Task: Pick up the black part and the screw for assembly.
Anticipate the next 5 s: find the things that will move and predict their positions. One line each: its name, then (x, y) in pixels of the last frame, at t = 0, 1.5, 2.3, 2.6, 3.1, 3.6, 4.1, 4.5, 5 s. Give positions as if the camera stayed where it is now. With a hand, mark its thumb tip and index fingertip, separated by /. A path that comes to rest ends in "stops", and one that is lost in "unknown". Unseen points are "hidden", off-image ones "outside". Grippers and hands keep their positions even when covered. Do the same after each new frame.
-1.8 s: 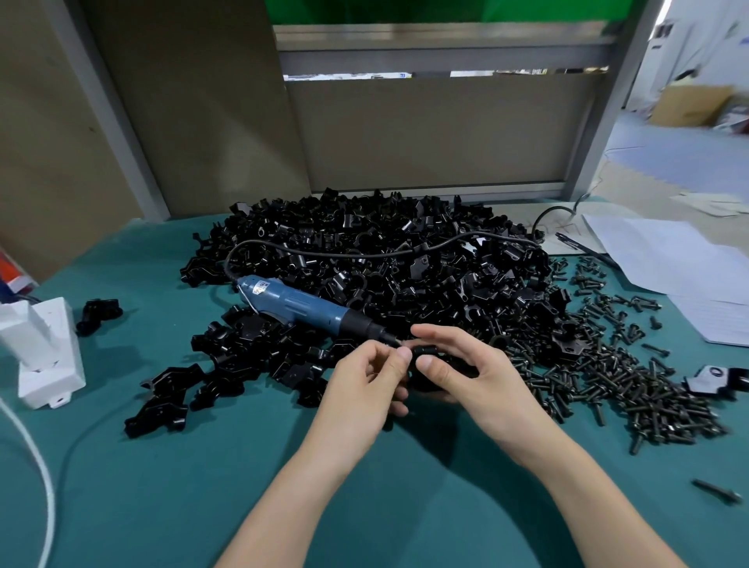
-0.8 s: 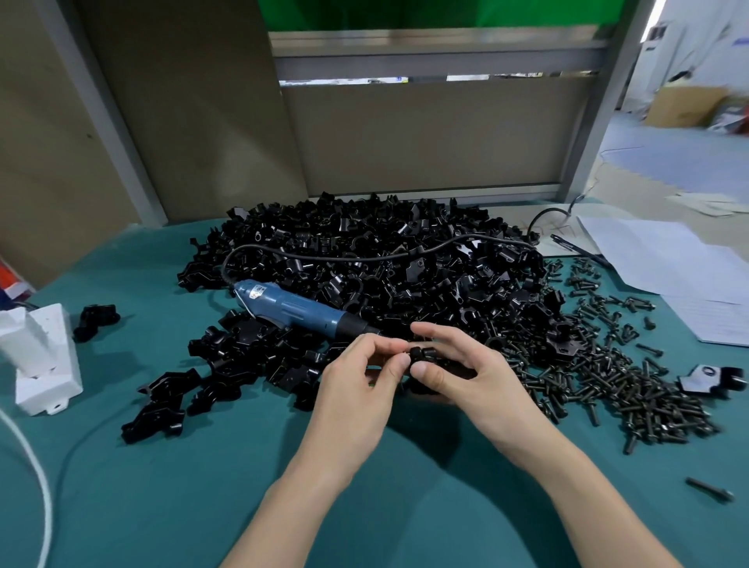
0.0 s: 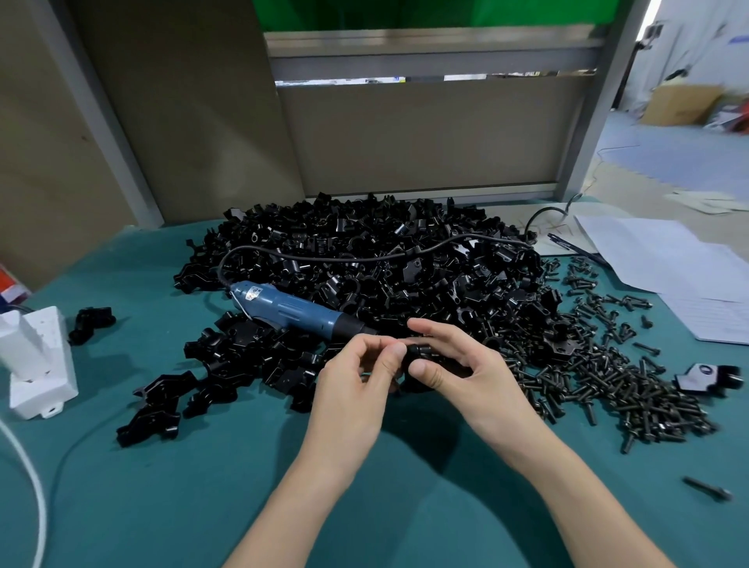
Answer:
black clamp part: (431, 364) (430, 370) (436, 366) (435, 367) (436, 371) (482, 341) (582, 323) (557, 327) (477, 341)
dark metal screw: hidden hidden hidden hidden hidden hidden hidden (478, 364) (421, 351)
left hand: (398, 340)/(406, 347) (398, 349)/(400, 358) (401, 359)/(407, 357) (401, 360)/(406, 359) (402, 354)/(406, 355) (427, 360)/(435, 342) (468, 381)/(485, 365) (486, 367)/(481, 362) (424, 356)/(432, 346)
right hand: (410, 368)/(407, 326) (402, 377)/(403, 343) (410, 369)/(410, 335) (409, 373)/(408, 339) (408, 374)/(407, 338) (478, 326)/(471, 306) (601, 307)/(587, 291) (568, 305)/(555, 291) (481, 326)/(465, 306)

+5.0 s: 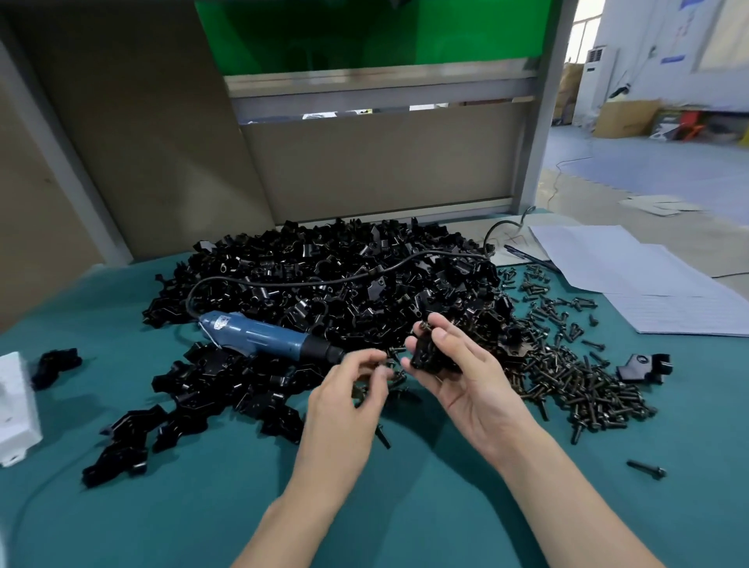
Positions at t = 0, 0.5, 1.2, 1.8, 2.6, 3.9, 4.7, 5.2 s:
black clamp part: (433, 350) (412, 365) (411, 368) (412, 370) (414, 373) (415, 378) (423, 370) (417, 373)
dark metal screw: (382, 364) (392, 369) hidden hidden (394, 384) (396, 391) hidden hidden
left hand: (385, 369)/(391, 358) (388, 369)/(397, 359) (395, 369)/(399, 361) (399, 379)/(399, 376) (397, 377)/(398, 388) (400, 397)/(401, 409) (372, 447)/(368, 444) (269, 310)/(250, 342)
right hand: (434, 336)/(421, 319) (410, 348)/(401, 330) (406, 349)/(396, 330) (401, 355)/(392, 335) (400, 357)/(393, 338) (395, 374)/(387, 351) (414, 355)/(408, 340) (408, 358)/(402, 344)

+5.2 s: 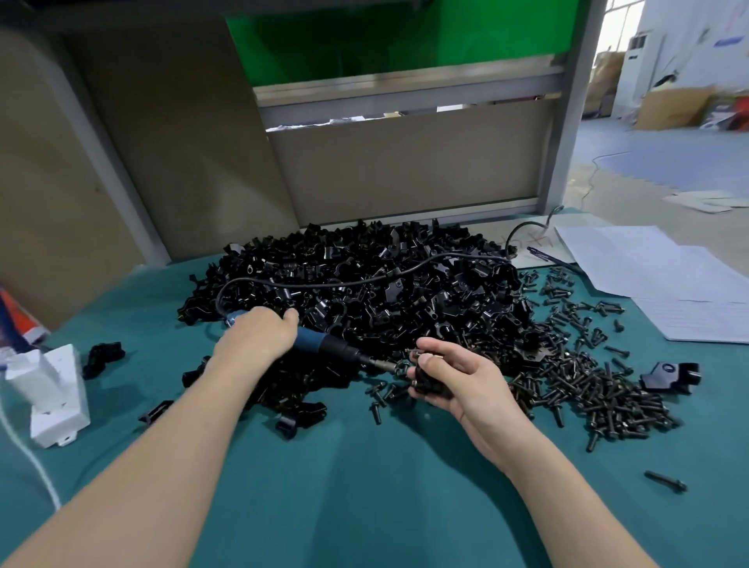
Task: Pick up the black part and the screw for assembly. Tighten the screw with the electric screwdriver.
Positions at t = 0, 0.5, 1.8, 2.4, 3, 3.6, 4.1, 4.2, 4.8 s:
blue electric screwdriver: (300, 337) (304, 330) (310, 290) (315, 297) (316, 306) (317, 292) stops
black clamp part: (429, 375) (434, 370) (449, 352) (452, 351) (456, 352) (462, 356) stops
left hand: (290, 311)/(271, 340) (300, 309)/(291, 320) (325, 264)/(318, 275) (333, 278)/(328, 287) (333, 288)/(332, 297) (342, 274)/(338, 283) stops
right hand: (420, 359)/(415, 345) (422, 353)/(420, 340) (441, 337)/(439, 324) (442, 333)/(444, 316) (448, 335)/(449, 320) (459, 336)/(456, 327) (456, 335)/(453, 323) stops

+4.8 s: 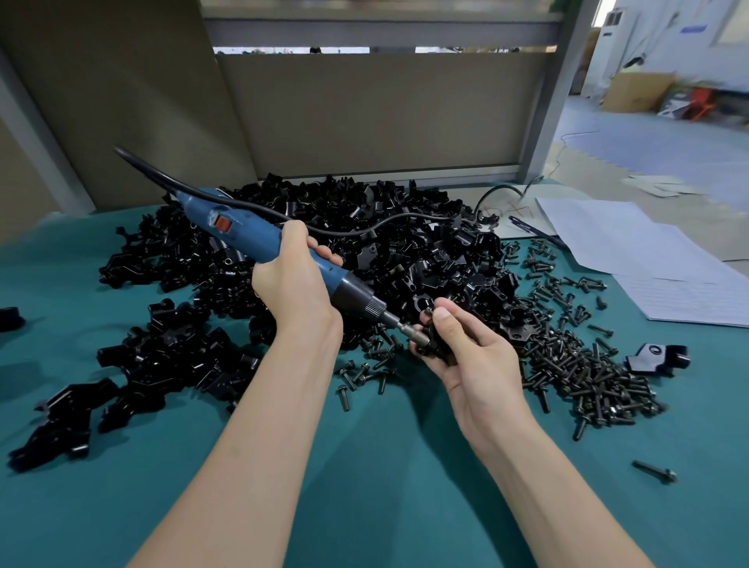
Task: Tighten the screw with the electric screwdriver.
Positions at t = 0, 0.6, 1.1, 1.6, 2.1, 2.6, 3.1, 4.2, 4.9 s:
blue electric screwdriver: (279, 253) (277, 257) (272, 260) (248, 281) (256, 281) (258, 281) (262, 280) (266, 283) (266, 285)
black clamp part: (439, 337) (437, 337) (437, 331) (420, 333) (422, 336) (431, 332) stops
left hand: (311, 234)/(302, 245) (308, 242)/(299, 249) (303, 247)/(296, 253) (253, 254)/(248, 262) (264, 255)/(261, 264) (272, 259)/(270, 266) (274, 259)/(276, 267) (280, 262)/(279, 269) (279, 266)/(279, 274)
right hand: (437, 313)/(433, 302) (435, 313)/(429, 300) (434, 311)/(429, 293) (395, 323)/(408, 283) (395, 324)/(398, 306) (399, 327)/(405, 310) stops

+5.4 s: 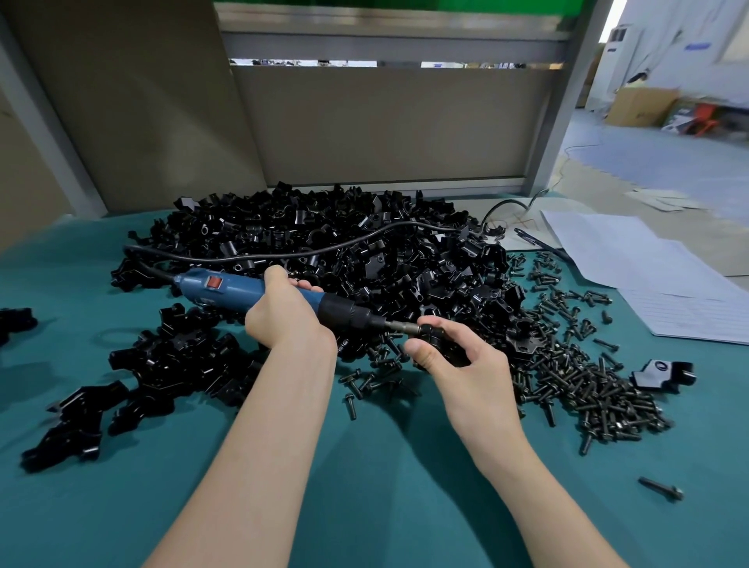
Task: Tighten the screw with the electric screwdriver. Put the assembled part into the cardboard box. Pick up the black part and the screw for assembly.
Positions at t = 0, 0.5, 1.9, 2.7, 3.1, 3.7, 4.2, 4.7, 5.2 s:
blue electric screwdriver: (279, 296) (277, 296) (245, 317) stops
black clamp part: (439, 344) (438, 344) (732, 533) hidden hidden hidden hidden hidden hidden
black clamp half: hidden hidden hidden hidden hidden (454, 311) (470, 312) (475, 312) (483, 311)
left hand: (291, 278)/(292, 286) (289, 278)/(290, 285) (705, 504)/(716, 492) (438, 450)/(414, 399) (355, 397)/(328, 359) (370, 384)/(372, 365) (389, 319)/(379, 303) (381, 331)/(379, 322) (364, 301)/(375, 307)
right hand: (409, 339)/(418, 320) (405, 340)/(415, 324) outside/(659, 437) (561, 441)/(556, 391) (424, 340)/(444, 299) (454, 304)/(449, 294) (469, 301)/(459, 294) (486, 301)/(473, 291) (493, 301)/(483, 291)

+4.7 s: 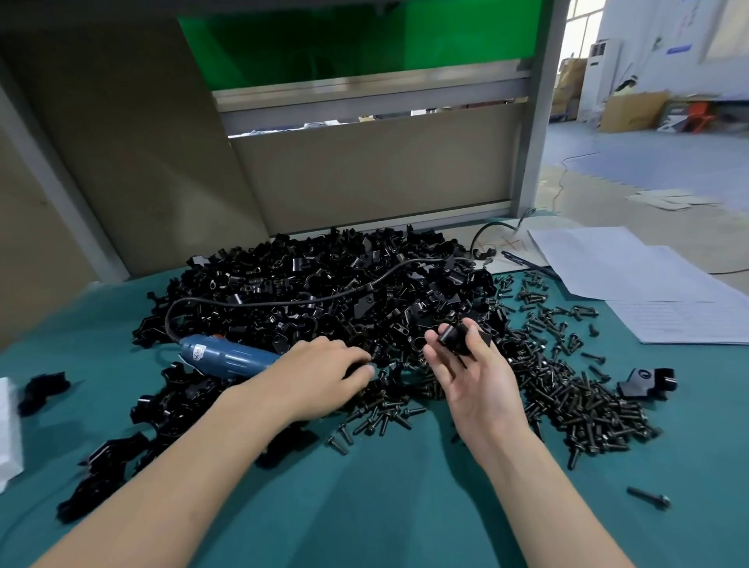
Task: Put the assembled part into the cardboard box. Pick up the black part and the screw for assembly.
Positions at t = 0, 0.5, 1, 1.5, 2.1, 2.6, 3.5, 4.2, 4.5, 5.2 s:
black clamp half: (458, 338) (463, 337) (432, 345) (441, 341) (411, 360) (394, 375) (361, 400) (419, 358) (427, 358) (434, 355)
black clamp bracket: hidden hidden hidden hidden (358, 346) (346, 323) (349, 413) (413, 347) (420, 350) (425, 349)
left hand: (372, 365)/(372, 355) (354, 338)/(366, 342) (334, 333)/(340, 313) (375, 341)/(385, 324) (366, 341)/(360, 336) (340, 326)/(360, 317) (354, 415)/(344, 395) (342, 430)/(344, 410) (347, 430)/(346, 404) (372, 429)/(367, 416)
right hand: (465, 327)/(454, 319) (470, 327)/(461, 319) (434, 335)/(425, 325) (443, 329)/(435, 325) (412, 347)/(402, 334) (394, 366)/(387, 347) (347, 401)/(336, 373) (425, 346)/(415, 327) (431, 340)/(420, 324) (437, 338)/(426, 323)

